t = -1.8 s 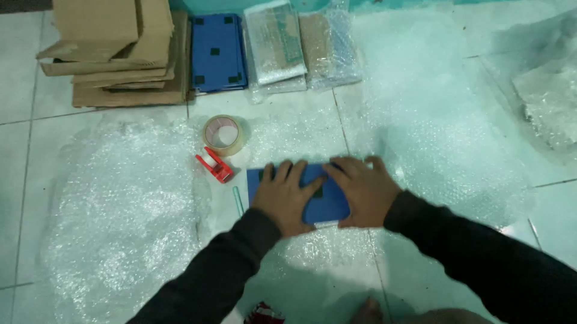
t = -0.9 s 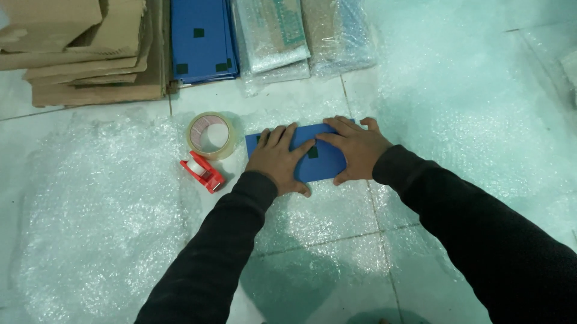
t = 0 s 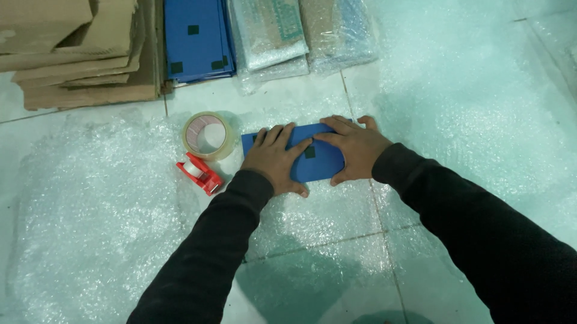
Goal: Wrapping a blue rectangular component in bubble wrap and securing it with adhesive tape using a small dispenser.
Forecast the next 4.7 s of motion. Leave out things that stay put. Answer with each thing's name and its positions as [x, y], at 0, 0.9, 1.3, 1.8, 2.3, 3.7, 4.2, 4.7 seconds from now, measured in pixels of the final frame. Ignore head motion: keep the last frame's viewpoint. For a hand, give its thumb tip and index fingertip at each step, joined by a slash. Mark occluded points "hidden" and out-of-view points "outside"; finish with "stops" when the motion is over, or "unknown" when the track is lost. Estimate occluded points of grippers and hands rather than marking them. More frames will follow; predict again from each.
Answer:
small red tape dispenser: [201, 174] [201, 174] [201, 174] [201, 174] [221, 175] [204, 167] [238, 239] [248, 253]
left hand: [310, 194]/[310, 138] [327, 316]/[311, 260] outside/[280, 320] [223, 201]/[209, 180] [210, 150]/[215, 141] [216, 188]/[186, 140] [251, 273]/[203, 214] [261, 284]/[219, 235]
right hand: [331, 186]/[317, 137] [325, 287]/[321, 242] outside [273, 274]/[276, 247] [264, 257]/[264, 235] [263, 262]/[264, 239] [269, 260]/[268, 233] [264, 289]/[264, 271]

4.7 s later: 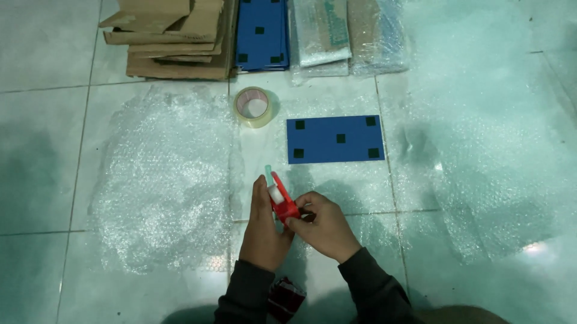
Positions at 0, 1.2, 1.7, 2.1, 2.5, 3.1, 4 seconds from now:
small red tape dispenser: [282, 199] [286, 188] [281, 186] stops
left hand: [289, 226]/[262, 180] [289, 213]/[278, 166] [289, 209]/[270, 163] [291, 206]/[266, 160] [289, 205]/[263, 162] [287, 208]/[264, 160] [288, 213]/[259, 160]
right hand: [294, 224]/[294, 211] [295, 199]/[291, 210] [290, 201]/[287, 212] [286, 204]/[286, 215] [290, 206]/[290, 219] stops

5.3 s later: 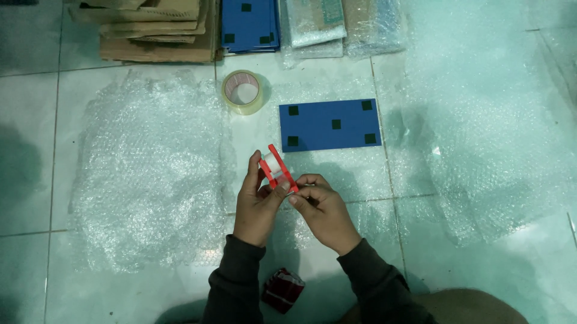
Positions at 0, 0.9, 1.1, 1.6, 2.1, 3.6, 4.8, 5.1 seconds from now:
small red tape dispenser: [279, 170] [280, 176] [281, 188] [303, 282] [296, 284] [244, 128] [229, 131] [229, 131]
left hand: [288, 183]/[255, 151] [282, 181]/[254, 151] [280, 190]/[252, 161] [311, 280]/[271, 236] [306, 283]/[264, 241] [259, 150]/[230, 116] [309, 144]/[302, 122] [310, 143]/[301, 120]
right hand: [290, 197]/[291, 205] [293, 202]/[291, 207] [296, 208]/[293, 216] [321, 286]/[321, 290] [321, 301]/[320, 294] [304, 179]/[303, 181] [303, 85]/[291, 47] [314, 100]/[302, 67]

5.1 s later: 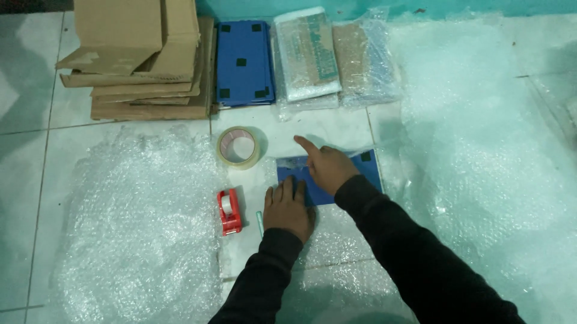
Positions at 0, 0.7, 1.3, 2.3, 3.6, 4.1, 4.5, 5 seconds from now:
small red tape dispenser: [229, 212] [229, 212] [229, 212] [229, 212] [229, 212] [232, 214] [247, 248] [299, 268]
narrow bubble wrap sheet: [335, 232] [333, 230] [327, 232] [340, 245] stops
left hand: [312, 210]/[301, 183] [310, 202]/[288, 174] [308, 201]/[289, 174] [308, 202]/[288, 177] [242, 238]/[225, 217] [216, 257]/[211, 238] [277, 272]/[225, 236] [313, 282]/[283, 240]
right hand: [314, 167]/[300, 136] [312, 175]/[306, 147] [302, 165]/[301, 159] [303, 173]/[320, 142] [289, 192]/[300, 181] [235, 234]/[251, 230] [269, 270]/[280, 250] [314, 294]/[313, 282]

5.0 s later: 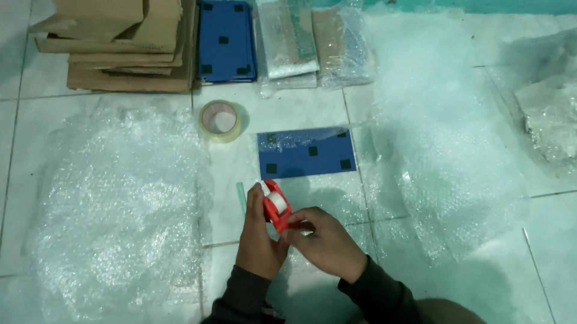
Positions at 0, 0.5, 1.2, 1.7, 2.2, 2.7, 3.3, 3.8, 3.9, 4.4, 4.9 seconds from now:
small red tape dispenser: [276, 206] [275, 204] [270, 197] [270, 196] [269, 196] [267, 195] [267, 196] [230, 183] [228, 183] [216, 176] [216, 176]
narrow bubble wrap sheet: [316, 199] [316, 199] [316, 199] [316, 199] [316, 199] [316, 199] [316, 199] [316, 199] [316, 199] [316, 199] [326, 184]
left hand: [287, 231]/[260, 190] [286, 224]/[260, 182] [281, 223]/[251, 173] [279, 225]/[251, 172] [279, 223]/[250, 172] [277, 223]/[249, 170] [284, 218]/[246, 176] [250, 197]/[213, 167] [242, 198]/[212, 166] [259, 200]/[226, 160] [327, 146]/[325, 119]
right hand: [288, 236]/[287, 228] [290, 219]/[283, 224] [285, 225]/[275, 222] [284, 227]/[280, 237] [284, 227]/[279, 234] [283, 225]/[282, 230] [280, 215]/[285, 220] [300, 204]/[300, 204] [299, 204]/[297, 205] [344, 139]/[347, 107] [342, 123]/[339, 96]

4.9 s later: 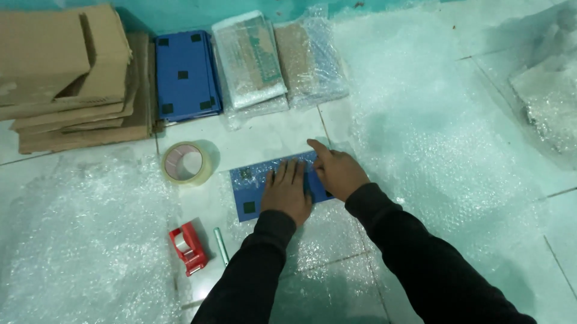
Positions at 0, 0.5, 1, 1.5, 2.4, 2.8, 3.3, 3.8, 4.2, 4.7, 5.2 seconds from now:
slim green and black cutter: [223, 251] [223, 251] [223, 251] [223, 251] [223, 251] [223, 251] [223, 251] [212, 266] stops
narrow bubble wrap sheet: [310, 241] [312, 237] [309, 238] [309, 238] [309, 238] [309, 238] [309, 238] [296, 244] [299, 241] [299, 234] [296, 238]
left hand: [307, 195]/[302, 164] [311, 189]/[304, 166] [312, 190]/[305, 167] [313, 189]/[305, 168] [312, 213]/[306, 189] [290, 305]/[279, 278] [263, 283]/[242, 257] [230, 291]/[215, 278] [293, 307]/[289, 275] [296, 310]/[291, 277] [297, 319]/[288, 279]
right hand: [320, 168]/[311, 140] [320, 158]/[319, 157] [316, 166]/[330, 150] [317, 166]/[332, 157] [322, 165]/[343, 160] [316, 169]/[342, 148] [299, 202]/[283, 150] [296, 203]/[280, 161] [295, 202]/[284, 169] [298, 198]/[282, 156] [295, 205]/[288, 181]

